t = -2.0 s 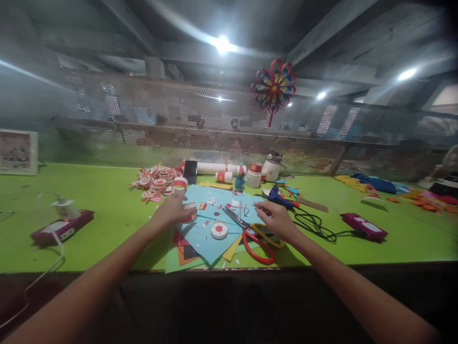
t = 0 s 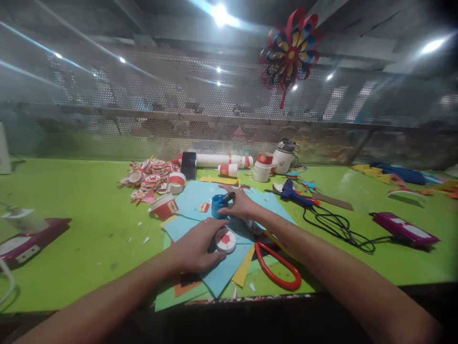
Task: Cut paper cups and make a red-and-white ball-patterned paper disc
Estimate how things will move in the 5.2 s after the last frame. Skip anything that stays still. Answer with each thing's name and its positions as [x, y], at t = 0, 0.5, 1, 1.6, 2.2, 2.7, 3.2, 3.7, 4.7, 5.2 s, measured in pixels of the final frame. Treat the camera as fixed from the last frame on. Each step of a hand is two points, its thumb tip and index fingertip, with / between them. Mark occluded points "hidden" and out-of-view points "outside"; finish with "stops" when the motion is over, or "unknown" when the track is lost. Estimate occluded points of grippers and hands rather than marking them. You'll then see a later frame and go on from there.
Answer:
black marker with blue-painted tip: [239, 175] [224, 195] [227, 191] [230, 193] [230, 188] [235, 190] [234, 190] [240, 184] [241, 192] [256, 183]
left hand: [225, 256]/[230, 226] [209, 211]/[205, 203] [223, 215]/[217, 204] [225, 214]/[218, 201] [225, 215]/[217, 203] [225, 216]/[217, 203] [226, 217]/[214, 205] [225, 217]/[214, 205] [224, 216]/[222, 202] [221, 216]/[215, 200]
right hand: [219, 212]/[217, 185] [225, 190]/[225, 189] [225, 190]/[225, 191] [236, 191]/[231, 190] [231, 178]/[238, 184] [236, 181]/[242, 188] [235, 177]/[242, 186] [241, 173]/[248, 183] [247, 192]/[243, 190] [263, 179]/[264, 175]

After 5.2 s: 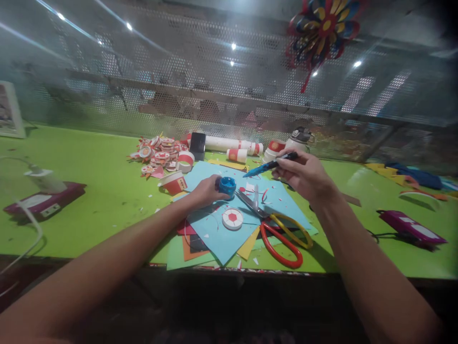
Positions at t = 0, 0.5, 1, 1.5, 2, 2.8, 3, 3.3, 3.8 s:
black marker with blue-painted tip: [270, 165] [273, 169] [258, 188] [256, 193] [250, 198] [249, 199] [248, 199] [248, 199] [255, 198]
left hand: [228, 197]/[223, 182] [229, 228]/[228, 204] [233, 226]/[236, 207] [236, 233]/[232, 212] stops
right hand: [279, 161]/[280, 157] [278, 156]/[279, 164] [260, 183]/[259, 188] [256, 190]/[256, 193] [251, 197]/[250, 198] [249, 198]/[248, 199] [249, 198]/[248, 200] [247, 197]/[247, 199] [251, 195]/[254, 197]

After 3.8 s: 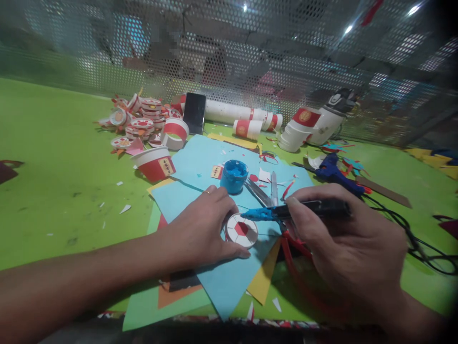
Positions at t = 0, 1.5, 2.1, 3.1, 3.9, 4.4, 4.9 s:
black marker with blue-painted tip: [292, 211] [274, 210] [276, 214] [279, 213] [282, 211] [279, 213] [277, 217]
left hand: [250, 257]/[237, 221] [245, 250]/[242, 220] [247, 248]/[242, 219] [246, 254]/[237, 221] [248, 255]/[241, 219] [248, 255]/[241, 218] [248, 251]/[241, 221]
right hand: [285, 204]/[290, 209] [270, 206]/[272, 208] [268, 208]/[278, 214] [270, 204]/[280, 211] [273, 203]/[284, 211] [271, 205]/[281, 211] [267, 214]/[276, 220]

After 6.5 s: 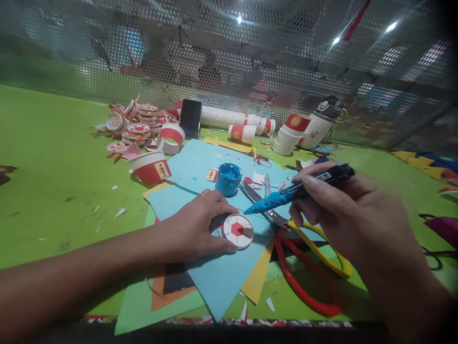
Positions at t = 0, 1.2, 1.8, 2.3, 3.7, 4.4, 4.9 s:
black marker with blue-painted tip: [298, 189] [268, 203] [266, 203] [288, 200] [269, 206] [266, 219] [300, 210]
right hand: [304, 182]/[300, 182] [265, 203]/[267, 204] [262, 202]/[266, 205] [280, 195]/[285, 203] [263, 204]/[269, 208] [256, 218]/[266, 223] [288, 204]/[298, 210]

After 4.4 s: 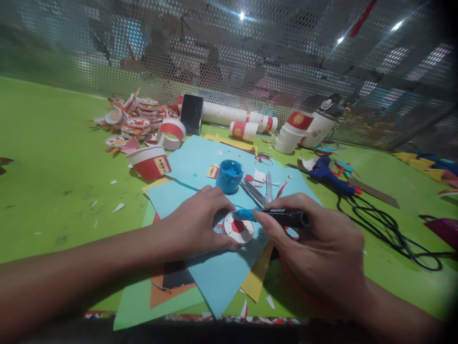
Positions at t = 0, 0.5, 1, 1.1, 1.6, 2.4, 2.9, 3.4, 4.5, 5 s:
black marker with blue-painted tip: [268, 216] [305, 207] [304, 196] [306, 191] [303, 175] [277, 197] [271, 203] [268, 202] [274, 200] [274, 205]
left hand: [239, 243]/[233, 218] [242, 245]/[236, 217] [243, 251]/[239, 209] [243, 251]/[241, 207] [241, 248]/[241, 215] [239, 247]/[240, 209] [237, 245]/[237, 215] [238, 246]/[237, 215] [238, 246]/[234, 219] [238, 246]/[240, 216]
right hand: [258, 215]/[268, 220] [293, 201]/[303, 207] [305, 180]/[305, 189] [308, 178]/[306, 185] [320, 172]/[311, 168] [280, 187]/[274, 193] [268, 199]/[267, 207] [266, 199]/[264, 206] [272, 195]/[269, 202] [273, 203]/[271, 206]

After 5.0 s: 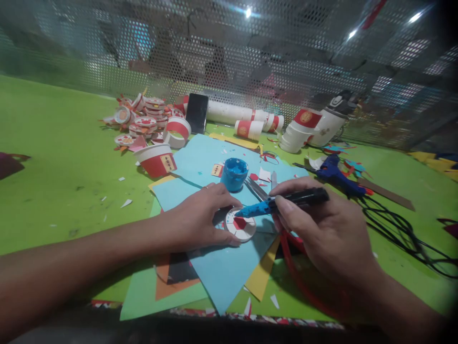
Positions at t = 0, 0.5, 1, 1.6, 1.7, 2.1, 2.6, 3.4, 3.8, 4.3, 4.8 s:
black marker with blue-painted tip: [280, 204] [275, 206] [271, 205] [283, 203] [297, 199] [277, 205] [273, 205] [272, 207] [270, 210] [300, 198] [281, 204]
right hand: [278, 201]/[276, 204] [272, 206]/[272, 208] [267, 204]/[268, 208] [277, 196]/[280, 206] [287, 190]/[289, 202] [275, 197]/[276, 210] [270, 200]/[272, 210] [267, 202]/[269, 209] [261, 207]/[268, 213] [295, 184]/[296, 202] [282, 195]/[281, 204]

